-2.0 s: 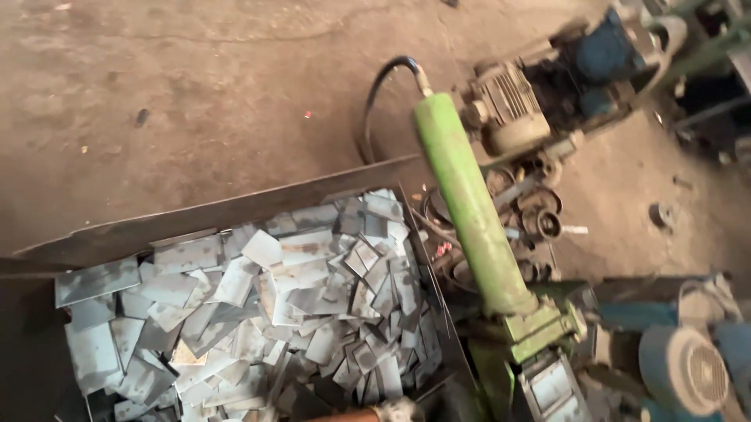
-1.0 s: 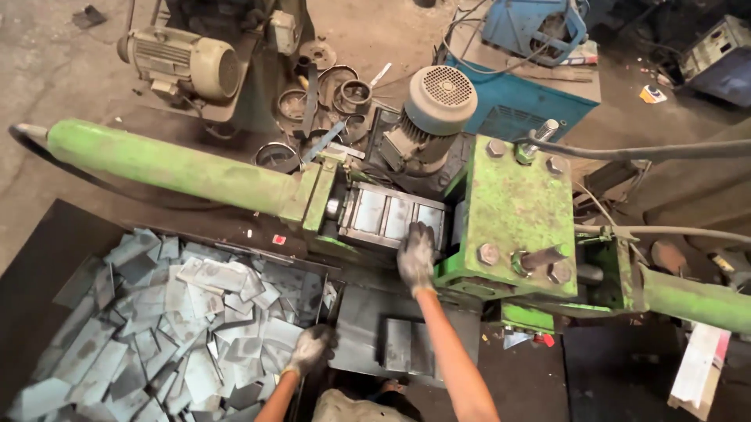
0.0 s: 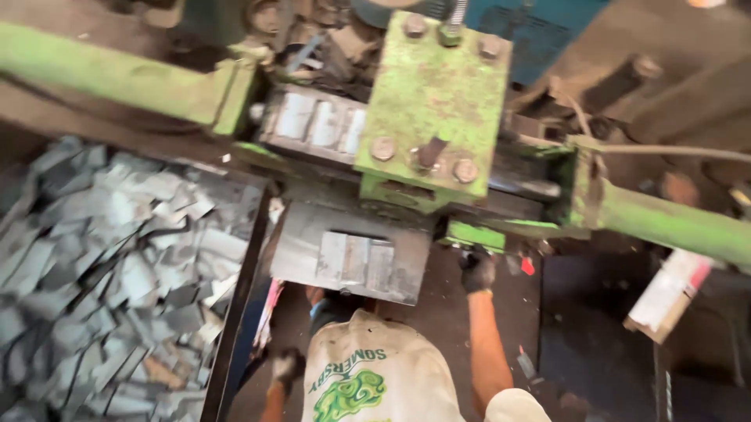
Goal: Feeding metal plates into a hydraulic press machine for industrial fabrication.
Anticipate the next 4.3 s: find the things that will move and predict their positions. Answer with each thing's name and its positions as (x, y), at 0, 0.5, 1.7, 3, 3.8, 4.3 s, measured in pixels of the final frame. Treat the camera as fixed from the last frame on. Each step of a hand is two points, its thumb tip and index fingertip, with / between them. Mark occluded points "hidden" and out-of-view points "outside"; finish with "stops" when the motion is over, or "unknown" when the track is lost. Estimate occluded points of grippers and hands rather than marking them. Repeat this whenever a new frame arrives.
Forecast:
grey metal plate: (354, 132) (354, 132) hidden hidden hidden (485, 151)
grey metal plate: hidden hidden hidden (225, 255) (309, 270) (312, 279)
left hand: (295, 343)/(300, 347) (269, 329)/(271, 326) (48, 236)/(4, 214) (200, 242)/(225, 227) (284, 261)/(329, 251) (323, 299)/(324, 278)
right hand: (474, 253)/(474, 243) (396, 237)/(398, 231) (265, 254)/(268, 246) (243, 259)/(251, 243) (364, 246)/(354, 232) (464, 161)/(473, 142)

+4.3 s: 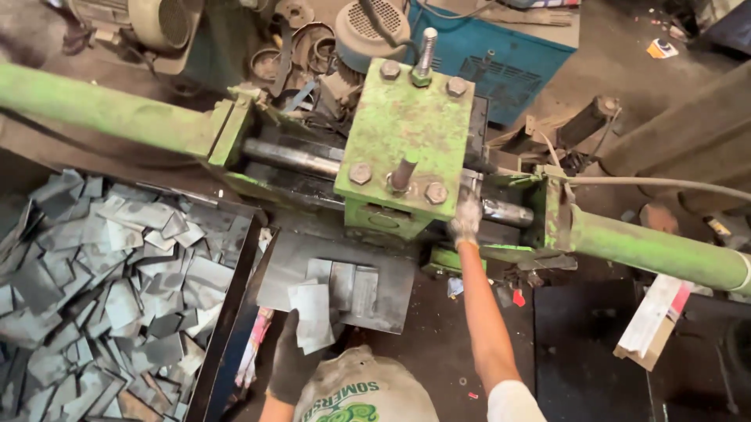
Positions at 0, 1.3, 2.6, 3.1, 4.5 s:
grey metal plate: (300, 167) (300, 167) (483, 217) (348, 280) (348, 280)
grey metal plate: (312, 314) (494, 199) (502, 197) stops
grey metal plate: hidden (352, 303) (290, 335) (310, 331) (482, 195)
left hand: (323, 333)/(323, 313) (349, 305)/(345, 293) (274, 332)/(296, 322) (296, 325)/(305, 313) (299, 316)/(308, 301)
right hand: (452, 198)/(459, 180) (496, 209)/(508, 198) (495, 219)/(486, 216) (358, 287)/(359, 278) (464, 183)/(468, 179)

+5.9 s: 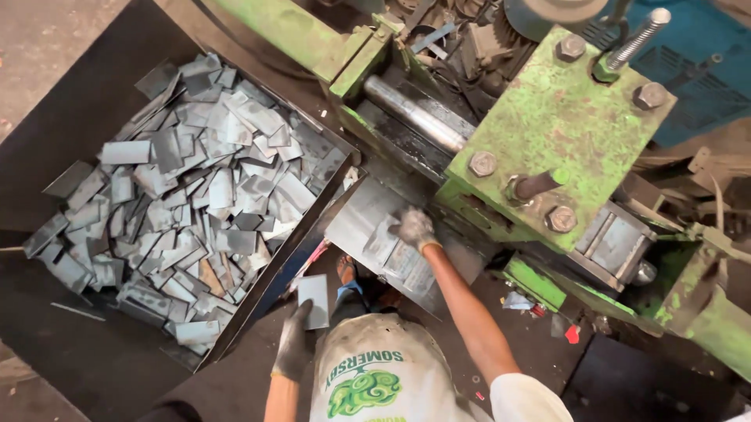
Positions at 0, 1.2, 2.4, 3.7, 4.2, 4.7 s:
grey metal plate: (385, 241) (427, 269) hidden hidden hidden hidden
grey metal plate: (313, 301) (563, 212) hidden hidden hidden (428, 119)
left hand: (311, 302)/(318, 296) (402, 300)/(401, 289) (371, 279)/(374, 269) (160, 113)/(161, 110) (245, 142)/(251, 136) (314, 184)/(321, 193)
right hand: (390, 228)/(399, 212) (532, 245)/(553, 225) (471, 311)/(470, 306) unknown

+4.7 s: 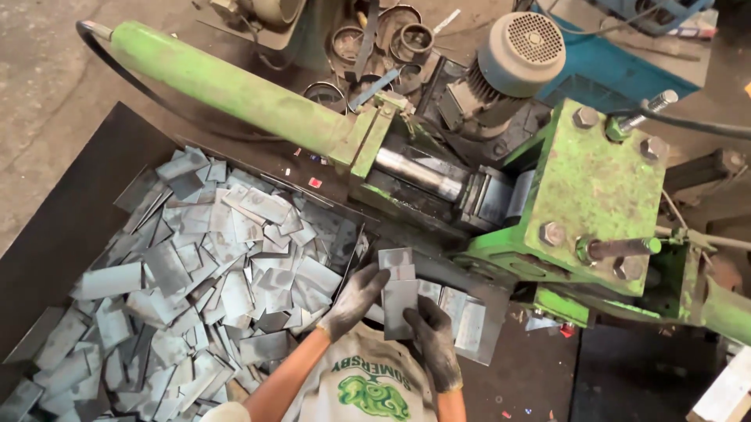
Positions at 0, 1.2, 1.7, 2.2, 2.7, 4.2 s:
grey metal plate: (492, 222) (492, 222) (492, 222) (492, 222) (492, 222) (458, 298)
grey metal plate: (495, 200) (495, 200) (459, 180) (429, 295) (426, 308) (426, 308)
grey metal plate: (400, 308) (358, 271) (329, 286) (339, 277) (419, 176) (425, 168)
left hand: (388, 277)/(389, 282) (351, 248)/(374, 254) (323, 251)/(345, 266) (339, 252)/(355, 262) (413, 158)/(410, 163) (352, 280)/(361, 254)
right hand: (407, 311)/(405, 295) (444, 203)/(448, 195) (471, 181)/(478, 161) (440, 288)/(447, 272) (425, 301)/(442, 288) (470, 292)/(473, 279)

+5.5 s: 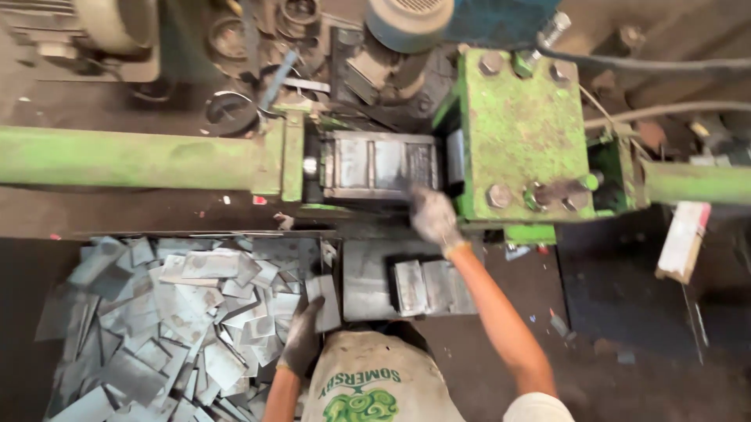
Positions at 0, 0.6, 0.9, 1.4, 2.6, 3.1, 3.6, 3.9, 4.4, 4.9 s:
grey metal plate: (420, 170) (471, 278) (465, 282) (465, 282) hidden hidden hidden hidden hidden hidden
grey metal plate: (323, 302) (390, 235) (432, 164) (418, 160) (418, 160) hidden hidden hidden hidden hidden
grey metal plate: hidden hidden hidden hidden hidden hidden hidden hidden (383, 373) (404, 364)
bunch of grey metal plates: hidden hidden hidden hidden hidden hidden outside outside (323, 410) (388, 413)
left hand: (322, 313)/(322, 293) (388, 234)/(381, 220) (439, 141)/(421, 143) (395, 260)/(391, 247) outside outside outside outside (317, 421)/(315, 395) (346, 403)/(394, 371)
right hand: (420, 205)/(416, 191) (471, 290)/(482, 278) (488, 296)/(495, 280) (508, 283)/(503, 280) unknown

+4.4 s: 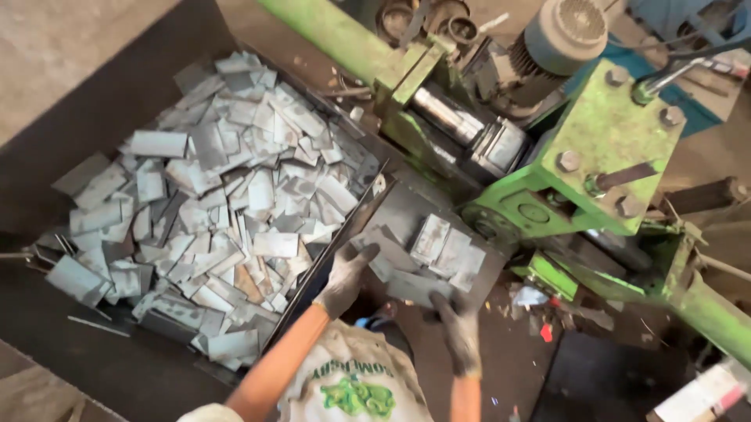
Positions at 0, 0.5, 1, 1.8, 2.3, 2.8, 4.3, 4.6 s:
grey metal plate: (515, 148) (515, 148) (515, 148) (515, 148) (515, 148) (515, 148) (477, 256) (469, 242)
grey metal plate: hidden hidden hidden (622, 214) (560, 262) (500, 253) hidden hidden
grey metal plate: (419, 290) (455, 282) (485, 281) (487, 270) (422, 268) (497, 287) (647, 230) (647, 230)
bunch of grey metal plates: (383, 252) (432, 284) (470, 310) (478, 299) (407, 299) (487, 299) (389, 308) (460, 290)
left hand: (378, 251)/(380, 242) (408, 252)/(455, 258) (472, 294)/(490, 285) (482, 279)/(494, 277) (402, 278)/(410, 278) (509, 282)/(505, 280) (373, 284)/(385, 285) (452, 268)/(454, 269)
right hand: (435, 296)/(433, 296) (485, 311)/(485, 279) (528, 292)/(516, 272) (602, 225)/(614, 212) (567, 273)/(565, 264) (513, 286)/(507, 271) (487, 255)/(488, 250) (490, 270)/(483, 265)

